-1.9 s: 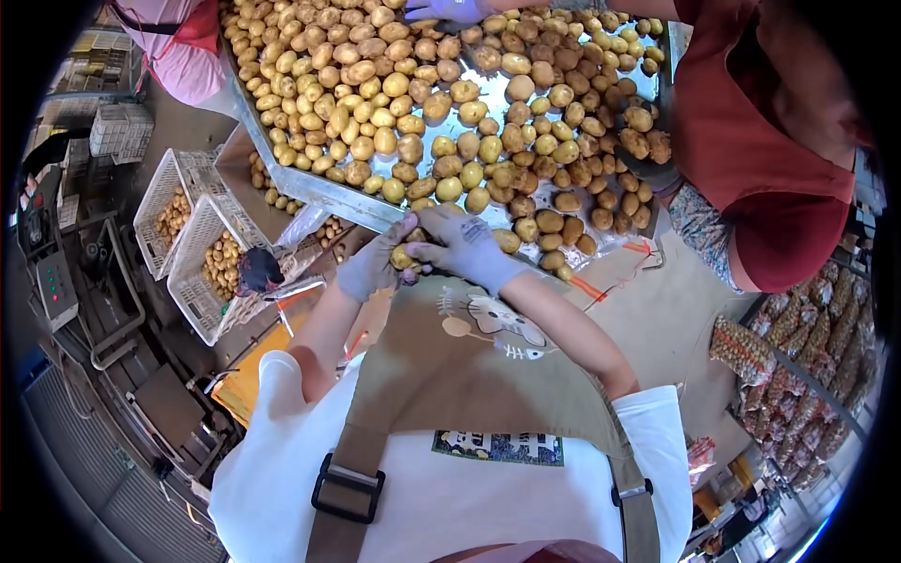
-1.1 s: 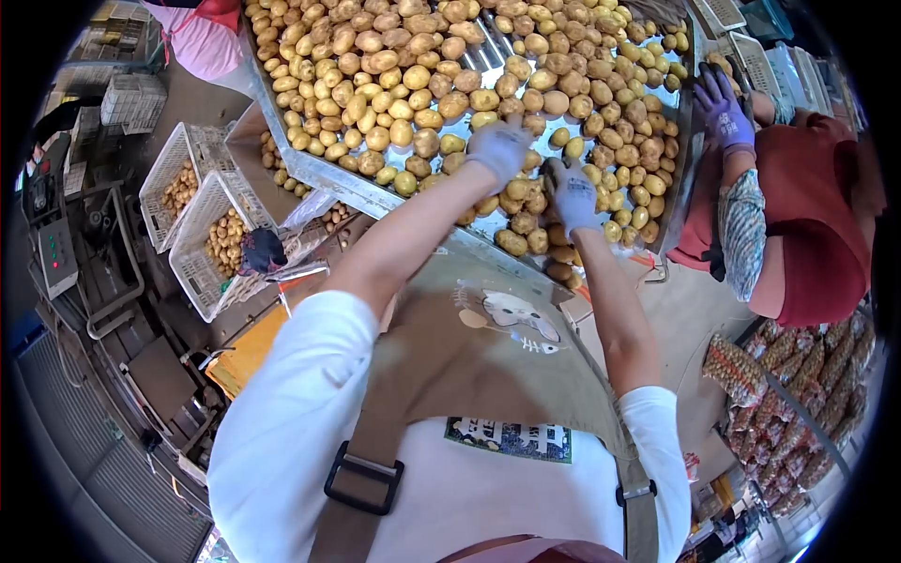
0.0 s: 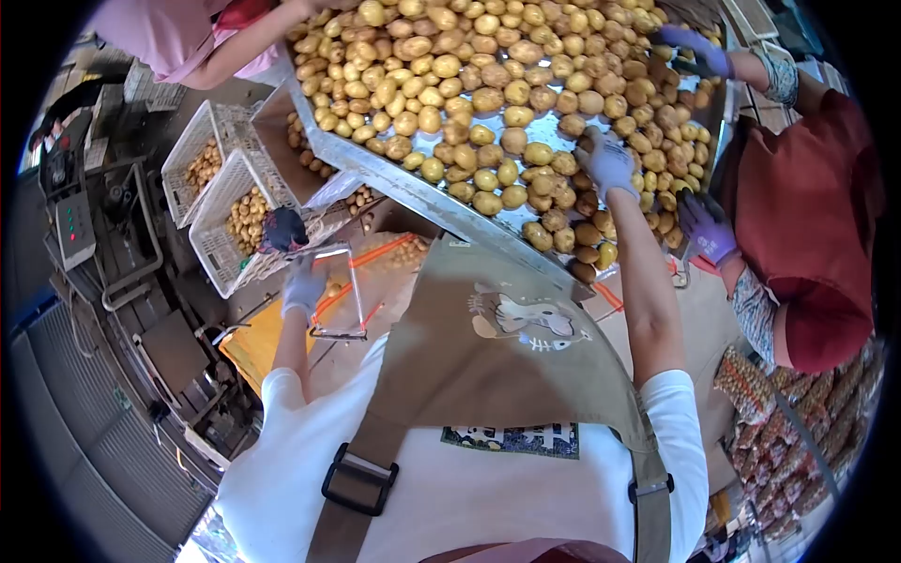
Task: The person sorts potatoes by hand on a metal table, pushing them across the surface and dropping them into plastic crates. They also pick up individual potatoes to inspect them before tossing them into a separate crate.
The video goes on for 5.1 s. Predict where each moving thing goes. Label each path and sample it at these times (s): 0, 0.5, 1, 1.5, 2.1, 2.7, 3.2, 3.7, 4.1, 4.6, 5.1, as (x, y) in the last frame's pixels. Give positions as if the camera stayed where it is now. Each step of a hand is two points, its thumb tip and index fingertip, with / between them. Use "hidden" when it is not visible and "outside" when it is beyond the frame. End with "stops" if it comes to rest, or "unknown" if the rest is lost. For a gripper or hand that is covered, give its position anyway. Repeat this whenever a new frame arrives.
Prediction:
blemished brown potato: hidden hidden (574, 167) (574, 167) (436, 157) (291, 167) hidden hidden hidden hidden hidden
left hand: (324, 258)/(324, 248) (275, 212)/(278, 209) (509, 217)/(527, 188) (571, 205)/(578, 186) (572, 262)/(581, 240) (284, 162)/(299, 162) (499, 209)/(510, 181) (550, 201)/(552, 185) (559, 224)/(563, 198) (471, 195)/(468, 159) (467, 202)/(471, 167)
right hand: (580, 147)/(589, 132) (597, 185)/(608, 164) (606, 238)/(611, 219) (636, 207)/(644, 193) (638, 173)/(653, 154) (590, 191)/(601, 166) (594, 241)/(604, 222) (595, 235)/(612, 210) (607, 195)/(602, 185) (588, 211)/(593, 180) (587, 239)/(601, 210)

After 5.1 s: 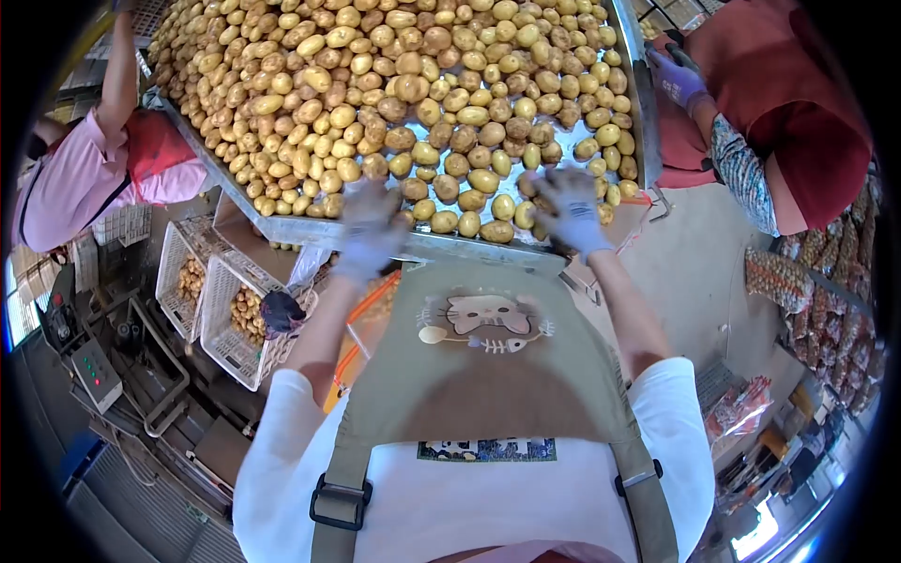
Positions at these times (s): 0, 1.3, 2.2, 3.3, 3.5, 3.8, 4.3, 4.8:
handful of small yellow potatoes: hidden hidden (430, 157) (401, 158) (399, 171) (414, 195) hidden hidden
left hand: (403, 228)/(394, 195) (443, 88)/(443, 90) (409, 157)/(438, 148) (400, 132)/(425, 128) (378, 151)/(413, 142) (383, 178)/(421, 168) (296, 270)/(289, 264) (466, 119)/(465, 113)
right hand: (536, 212)/(538, 178) (509, 127)/(508, 109) (464, 126)/(463, 111) (492, 105)/(488, 100) (485, 103)/(488, 97) (446, 180)/(439, 168) (541, 175)/(539, 167) (550, 216)/(551, 204)

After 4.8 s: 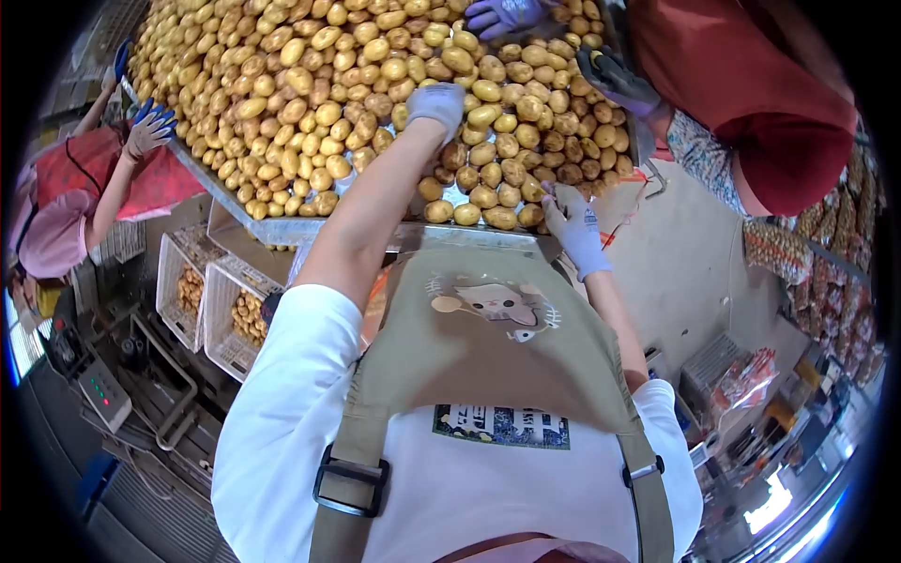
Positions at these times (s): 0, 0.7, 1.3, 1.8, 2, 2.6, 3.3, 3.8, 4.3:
left hand: (453, 107)/(451, 100) (338, 227)/(320, 208) (523, 254)/(521, 245) (506, 222)/(507, 214) (512, 224)/(505, 215) (348, 246)/(333, 229) (497, 105)/(489, 97) (471, 119)/(466, 110) (441, 175)/(438, 157)
right hand: (545, 199)/(545, 187) (581, 166)/(590, 144) (537, 187)/(538, 165) (559, 152)/(558, 133) (573, 158)/(574, 142) (511, 176)/(502, 152) (541, 127)/(545, 102) (538, 181)/(536, 151) (491, 188)/(495, 158)

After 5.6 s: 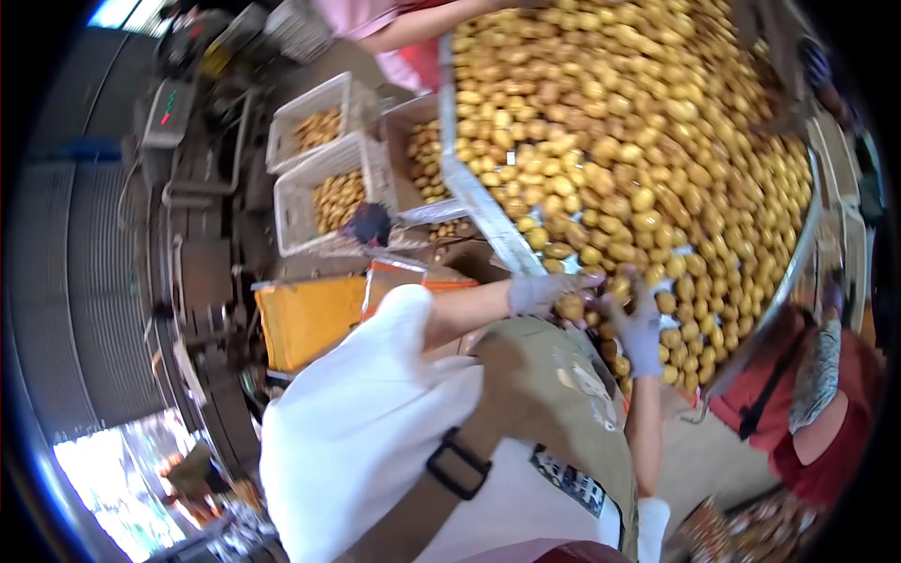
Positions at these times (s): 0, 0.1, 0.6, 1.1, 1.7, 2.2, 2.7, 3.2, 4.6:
left hand: (597, 280)/(603, 292) (569, 267)/(583, 271) (424, 146)/(428, 140) (613, 360)/(628, 352) (618, 354)/(633, 342) (643, 343)/(644, 333) (578, 322)/(596, 298) (611, 285)/(632, 261) (622, 359)/(635, 340)
right hand: (610, 300)/(635, 268) (586, 305)/(611, 265) (658, 330)/(674, 318) (655, 332)/(674, 315) (674, 310)/(695, 294) (689, 302)/(686, 295) (652, 348)/(666, 330) (661, 289)/(682, 269) (692, 323)/(710, 312)

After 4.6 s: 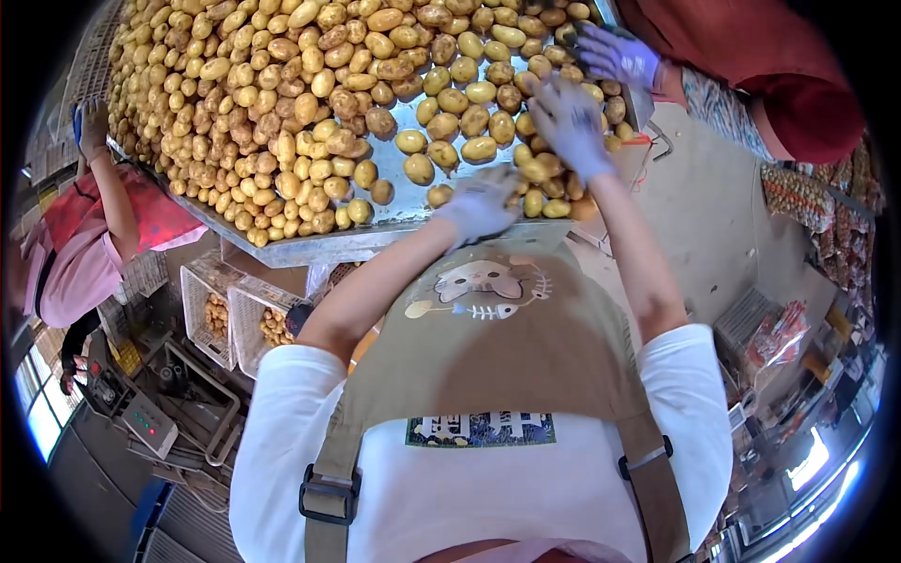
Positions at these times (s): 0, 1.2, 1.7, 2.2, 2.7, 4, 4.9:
left hand: (515, 209)/(510, 178) (395, 91)/(378, 59) (497, 229)/(500, 193) (456, 207)/(451, 186) (399, 132)/(397, 124) (524, 192)/(533, 162) (395, 205)/(379, 178)
right hand: (531, 108)/(534, 79) (499, 43)/(497, 16) (514, 175)/(503, 148) (477, 145)/(470, 126) (515, 169)/(511, 142) (555, 113)/(553, 87) (533, 182)/(527, 154)

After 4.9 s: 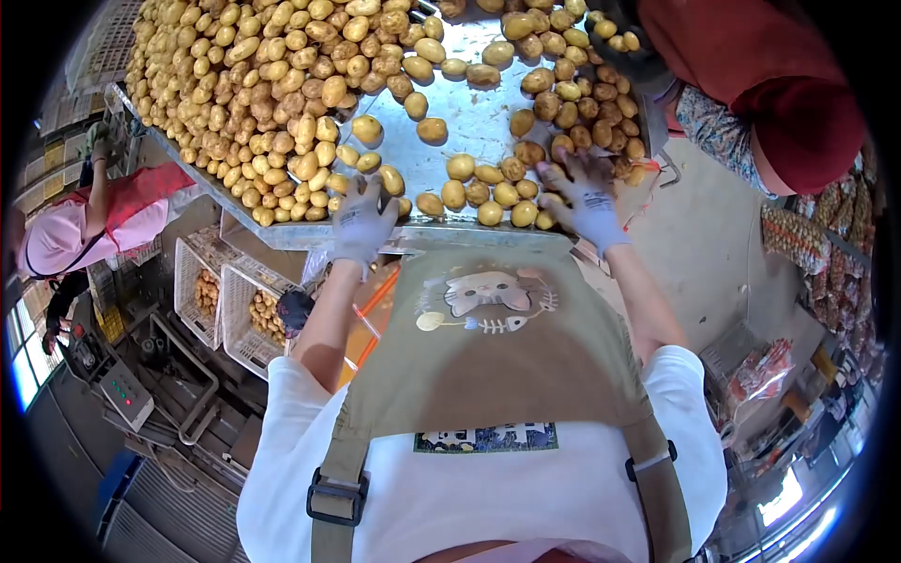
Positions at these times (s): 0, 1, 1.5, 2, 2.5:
left hand: (409, 200)/(396, 172) (436, 176)/(442, 172) (257, 218)/(233, 220) (529, 218)/(535, 199) (445, 210)/(441, 174)
right hand: (546, 195)/(543, 167) (530, 120)/(530, 105) (531, 103)/(538, 78) (572, 145)/(577, 128) (576, 189)/(574, 160)

